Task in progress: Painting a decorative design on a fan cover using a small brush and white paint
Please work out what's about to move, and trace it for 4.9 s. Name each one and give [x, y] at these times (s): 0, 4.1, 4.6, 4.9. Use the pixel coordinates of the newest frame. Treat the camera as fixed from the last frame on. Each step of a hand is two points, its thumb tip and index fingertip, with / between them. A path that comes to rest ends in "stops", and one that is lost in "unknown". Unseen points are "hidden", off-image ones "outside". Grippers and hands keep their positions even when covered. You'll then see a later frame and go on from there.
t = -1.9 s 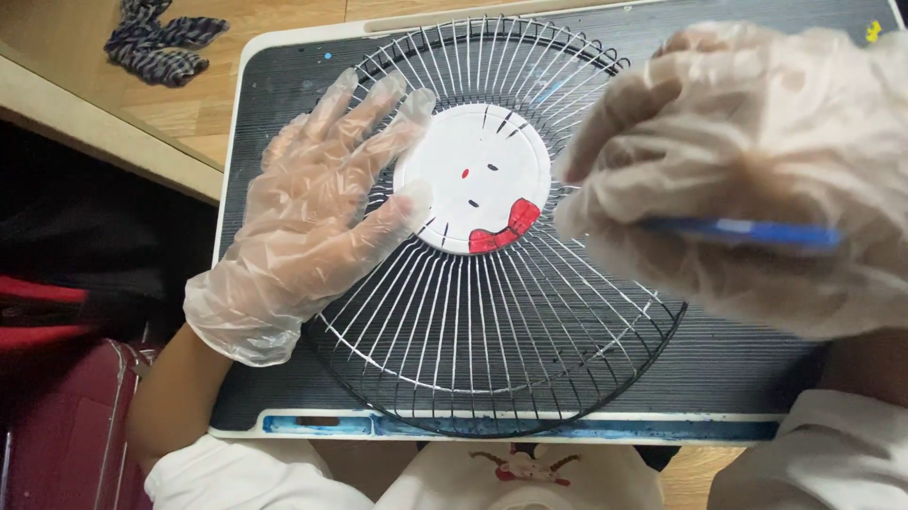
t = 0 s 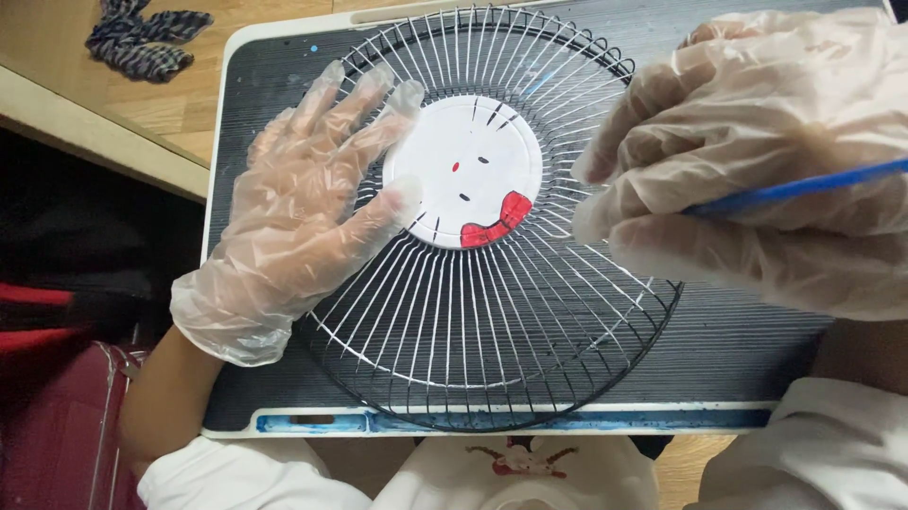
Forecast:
small blue paintbrush: [731, 204] [699, 226] [755, 234] [762, 212]
right hand: [685, 42]/[709, 46] [690, 273]/[637, 154] [729, 211]/[673, 121] unknown

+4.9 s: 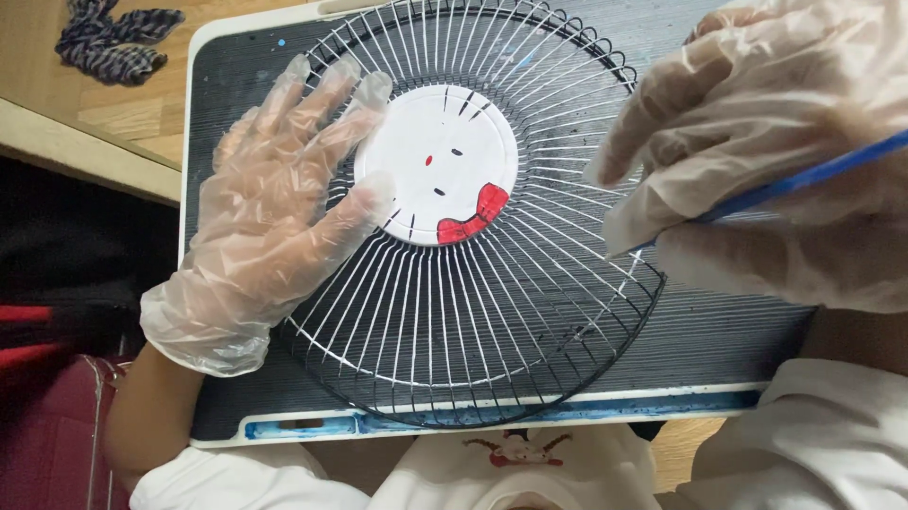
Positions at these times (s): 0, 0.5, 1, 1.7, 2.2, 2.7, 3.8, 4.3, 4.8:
small blue paintbrush: [742, 197] [751, 172] [745, 186] [731, 226] [743, 209] [739, 215] [737, 225] [754, 251] [781, 272]

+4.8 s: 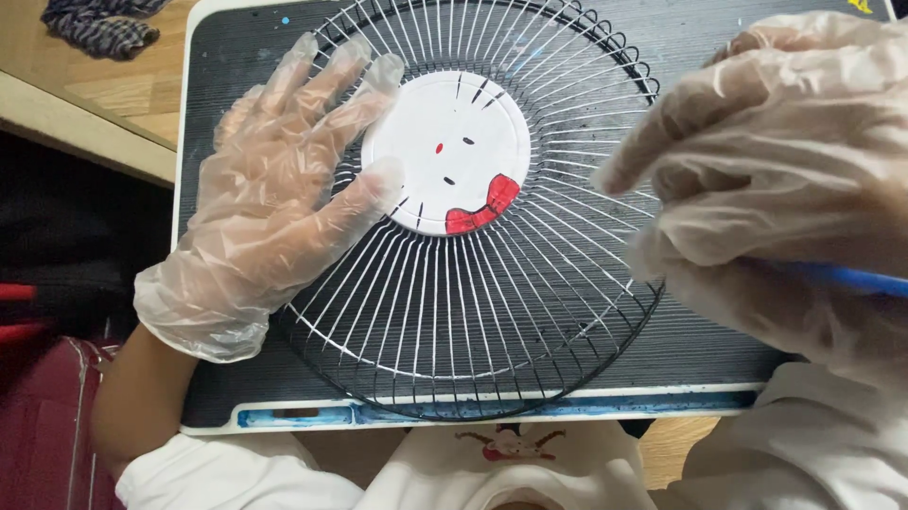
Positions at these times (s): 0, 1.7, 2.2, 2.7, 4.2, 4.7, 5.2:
small blue paintbrush: [802, 271] [739, 241] [697, 266] [652, 286] outside outside outside
left hand: [391, 188]/[390, 91] [389, 190]/[390, 99] [387, 190]/[386, 100] [385, 194]/[378, 105] [383, 172]/[367, 75] [379, 178]/[360, 102] [378, 177]/[365, 96]
right hand: [745, 171]/[690, 93] [677, 81]/[613, 93] [683, 109]/[608, 111] [661, 116]/[648, 113] outside outside outside

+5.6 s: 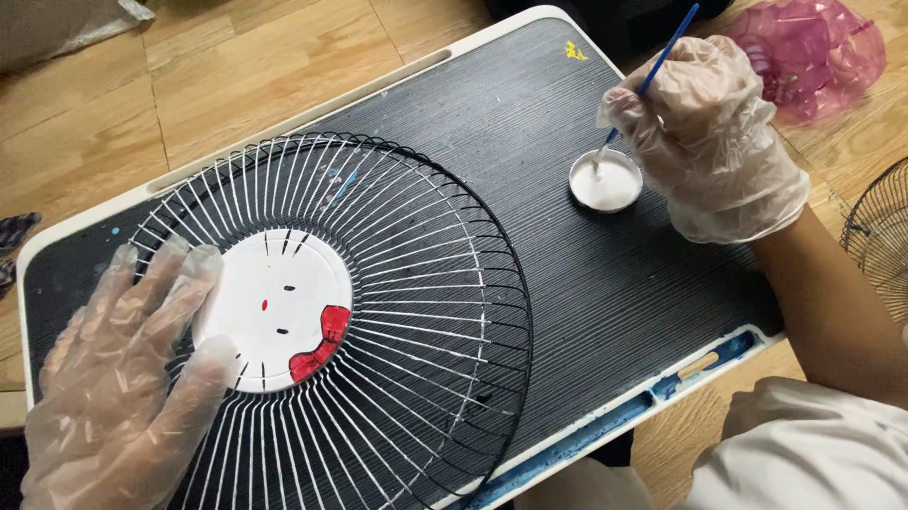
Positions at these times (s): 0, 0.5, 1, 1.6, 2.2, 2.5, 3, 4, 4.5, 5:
small blue paintbrush: [644, 86] [652, 86] [643, 108] [639, 106] [645, 103] [643, 109] [641, 106] [643, 110] [648, 110] [650, 114]
right hand: [605, 99]/[624, 112] [624, 88]/[623, 119] [640, 77]/[632, 110] [632, 87]/[623, 112] [643, 83]/[628, 103] [643, 86]/[628, 104] [638, 85]/[626, 113] [643, 77]/[634, 112] [649, 76]/[636, 112] [636, 96]/[636, 125]

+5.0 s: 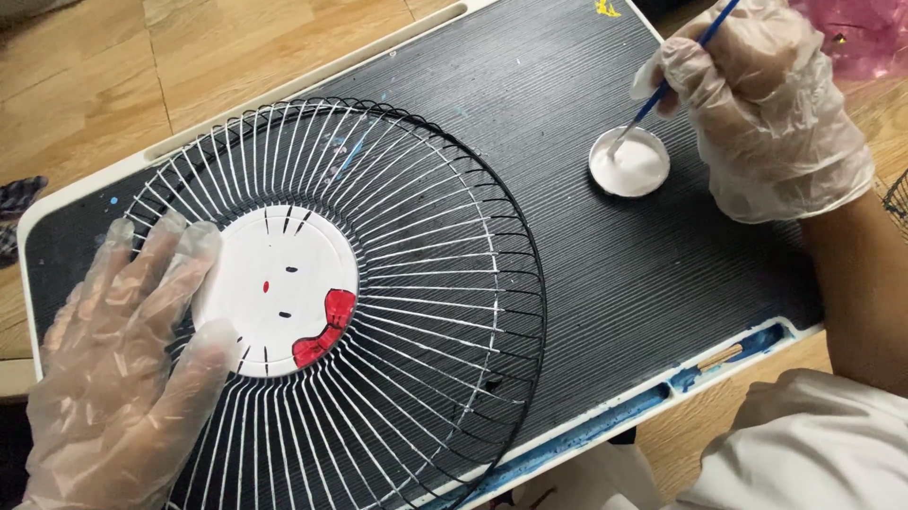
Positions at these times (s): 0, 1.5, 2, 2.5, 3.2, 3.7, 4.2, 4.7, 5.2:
small blue paintbrush: [677, 71] [703, 62] [644, 92] [520, 154] [503, 226] [552, 226] [533, 256] [559, 260] [553, 266]
left hand: [235, 343]/[207, 259] [210, 364]/[191, 262] [187, 379]/[180, 275] [202, 386]/[184, 287] [199, 381]/[182, 284] [197, 379]/[186, 283] [217, 368]/[195, 280] [220, 371]/[199, 272] [216, 371]/[197, 271]
right hand: [662, 50]/[659, 85] [734, 17]/[704, 32] unknown

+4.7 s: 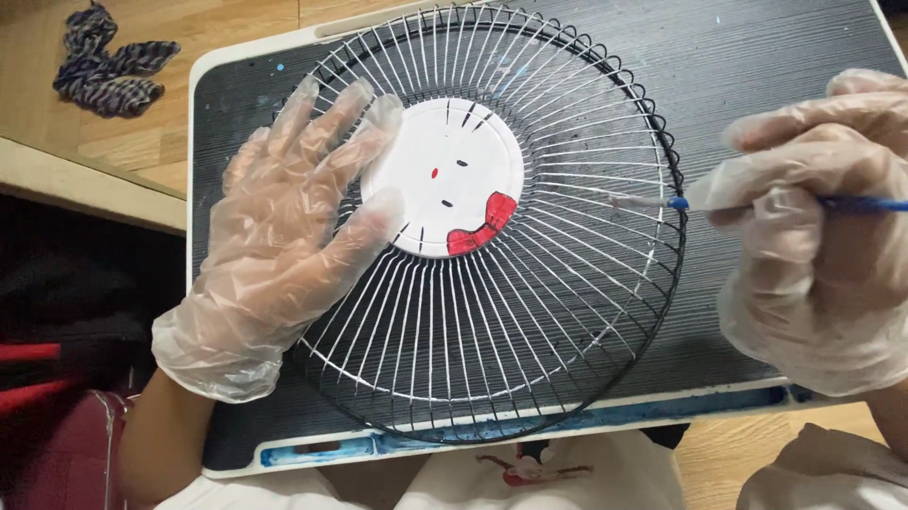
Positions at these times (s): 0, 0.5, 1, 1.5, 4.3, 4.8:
small blue paintbrush: [773, 204] [761, 210] [765, 221] [772, 240] [793, 270] [801, 248]
right hand: [759, 176]/[760, 170] [769, 188]/[748, 181] [755, 196]/[700, 213] [757, 218]/[728, 209] [743, 210]/[711, 193] [779, 199]/[722, 200]

